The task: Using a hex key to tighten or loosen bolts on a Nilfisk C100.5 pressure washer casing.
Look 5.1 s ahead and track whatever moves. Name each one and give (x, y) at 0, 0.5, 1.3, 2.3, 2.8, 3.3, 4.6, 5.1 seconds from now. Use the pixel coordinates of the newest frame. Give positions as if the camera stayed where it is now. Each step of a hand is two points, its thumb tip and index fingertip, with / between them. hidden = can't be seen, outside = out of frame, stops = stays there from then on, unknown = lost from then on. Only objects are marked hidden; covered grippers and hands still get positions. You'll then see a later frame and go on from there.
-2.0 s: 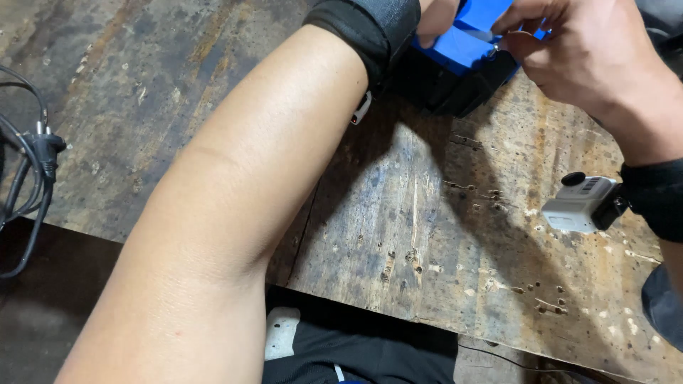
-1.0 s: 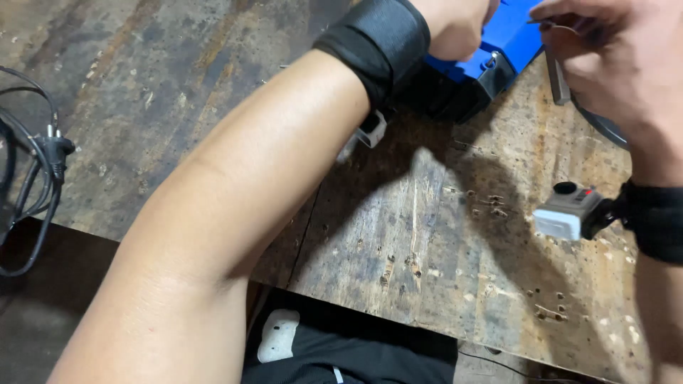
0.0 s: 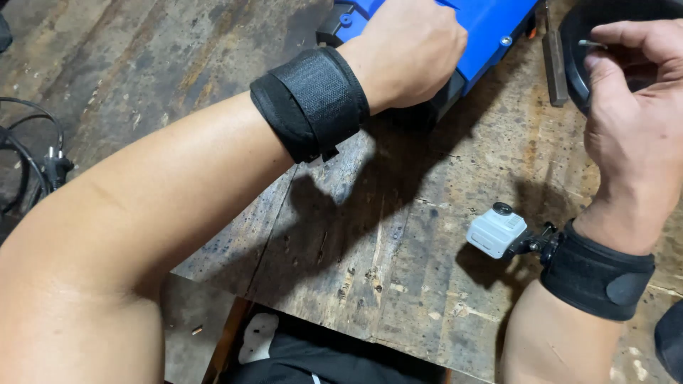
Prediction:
blue Nilfisk pressure washer: (470, 21) (470, 21) (470, 21) (474, 26) (472, 26) (464, 24) (447, 34) (453, 30)
silver hex key: (593, 45) (595, 42) (591, 57) (561, 67) (594, 62) (612, 58) (443, 82) (422, 87)
left hand: (446, 49)/(431, 54) (448, 47)/(437, 36) (275, 66)/(278, 62) (481, 65)/(437, 20) (448, 88)/(445, 21) (438, 105)/(437, 2) (409, 135)/(440, 68) (409, 122)/(414, 84)
right hand: (602, 82)/(599, 61) (610, 79)/(603, 61) (602, 88)/(597, 71) (583, 80)/(575, 65) (616, 78)/(607, 69) (637, 82)/(627, 69) (461, 78)/(448, 70) (429, 79)/(426, 46)

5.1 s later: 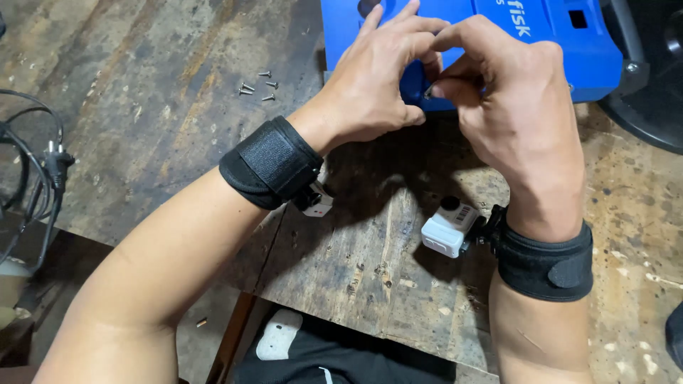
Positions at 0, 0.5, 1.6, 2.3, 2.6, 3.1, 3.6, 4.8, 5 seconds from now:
blue Nilfisk pressure washer: (475, 21) (470, 21) (476, 27) (468, 26) (471, 30) (468, 28) (461, 27) outside (433, 2)
silver hex key: (434, 89) (432, 90) (450, 85) (448, 81) (448, 85) (459, 93) (462, 79) (389, 53) (359, 78)
left hand: (419, 117)/(425, 75) (419, 122)/(418, 85) (423, 119)/(418, 91) (423, 111)/(419, 90) (436, 100)/(431, 85) (429, 95)/(425, 90) (432, 99)/(425, 93) (381, 18)/outside (396, 16)/(405, 15)
right hand: (443, 77)/(441, 40) (449, 82)/(443, 53) (462, 88)/(460, 80) (460, 87)/(474, 87) (461, 92)/(472, 94) (498, 116)/(489, 94) (489, 77)/(493, 64) (396, 61)/(383, 55) (377, 96)/(354, 81)

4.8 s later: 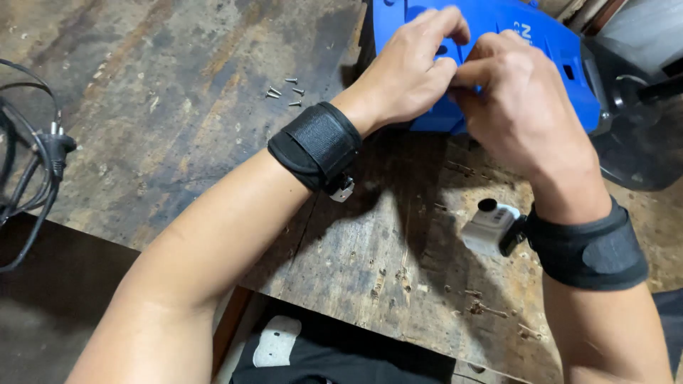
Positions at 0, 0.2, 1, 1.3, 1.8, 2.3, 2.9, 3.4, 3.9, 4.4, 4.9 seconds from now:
blue Nilfisk pressure washer: (486, 43) (481, 52) (490, 58) (493, 59) (493, 53) (498, 50) (499, 59) (495, 63) (494, 61) (506, 64) (504, 68)
silver hex key: (452, 85) (438, 101) (500, 127) (511, 106) (486, 101) (480, 74) (451, 130) (326, 222) (317, 220) (326, 229) (508, 134)
left hand: (445, 56)/(457, 35) (450, 57)/(452, 57) (436, 93)/(457, 45) (436, 92)/(458, 45) (439, 105)/(459, 56) (413, 126)/(465, 51) (422, 142)/(475, 22) (425, 132)/(467, 38) (433, 128)/(461, 40) (441, 131)/(470, 40) (430, 126)/(473, 47)
right hand: (461, 92)/(452, 86) (450, 118)/(434, 103) (508, 162)/(521, 136) (533, 114)/(538, 107) (496, 71)/(493, 66) (481, 96)/(478, 62) (451, 139)/(443, 112) (420, 238)/(426, 228) (346, 238)/(348, 230) (349, 237)/(350, 227) (532, 154)/(536, 150)

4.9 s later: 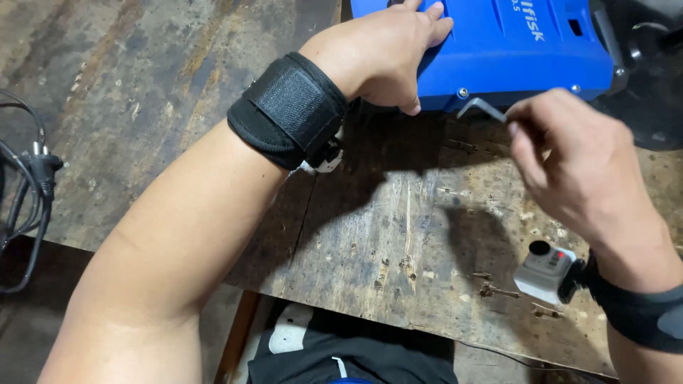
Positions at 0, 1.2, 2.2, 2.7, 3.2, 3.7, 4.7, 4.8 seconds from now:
silver hex key: (487, 108) (489, 94) (488, 81) (486, 74) (474, 84) (480, 83) (494, 80) (489, 76)
left hand: (410, 107)/(448, 16) (410, 109)/(444, 25) (413, 110)/(445, 26) (409, 109)/(443, 26) (411, 112)/(452, 17) (432, 123)/(450, 31) (420, 127)/(452, 13) (421, 129)/(453, 8)
right hand: (517, 127)/(520, 123) (520, 103)/(514, 93) (531, 89)/(511, 78) (518, 64)/(510, 57) (473, 45)/(472, 35) (446, 93)/(436, 91) (533, 84)/(522, 79) (518, 71)/(517, 59)

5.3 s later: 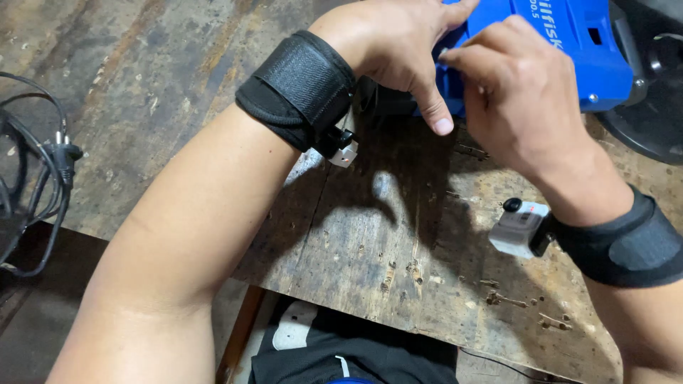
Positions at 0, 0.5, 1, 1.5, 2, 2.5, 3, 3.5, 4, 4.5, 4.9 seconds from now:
blue Nilfisk pressure washer: (502, 30) (501, 45) (506, 41) (499, 38) (504, 44) stops
silver hex key: (445, 59) (490, 103) (517, 83) (492, 72) (447, 97) (481, 157) (448, 182) (449, 185) (522, 84) (516, 87) (516, 88)
left hand: (437, 131)/(472, 22) (431, 136)/outside (434, 131)/(469, 1) (440, 134)/(471, 2) (431, 135)/(467, 5) (434, 138)/(466, 11) (437, 133)/(468, 18) (439, 132)/(466, 16) (446, 126)/(463, 36) (446, 124)/(465, 29) (444, 126)/(463, 29)
right hand: (476, 77)/(452, 66) (472, 144)/(477, 122) (560, 91)/(552, 84) (517, 68)/(481, 39) (452, 126)/(456, 101) (511, 148)/(515, 134) (477, 198)/(468, 177) (459, 185)/(461, 169) (549, 97)/(546, 93) (545, 96)/(543, 97) (547, 104)/(539, 101)

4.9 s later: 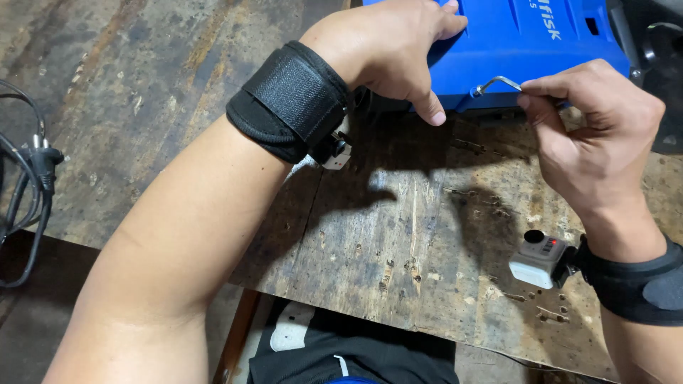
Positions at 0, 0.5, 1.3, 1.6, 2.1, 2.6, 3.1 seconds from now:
silver hex key: (507, 82) (505, 81) (497, 88) (505, 74) (503, 76) (502, 83) (502, 56)
right hand: (539, 99)/(531, 95) (536, 92)/(529, 93) (519, 78)/(511, 74) (536, 76)/(529, 69) (543, 75)/(527, 73) (531, 67)/(512, 67) (513, 85)/(498, 74)

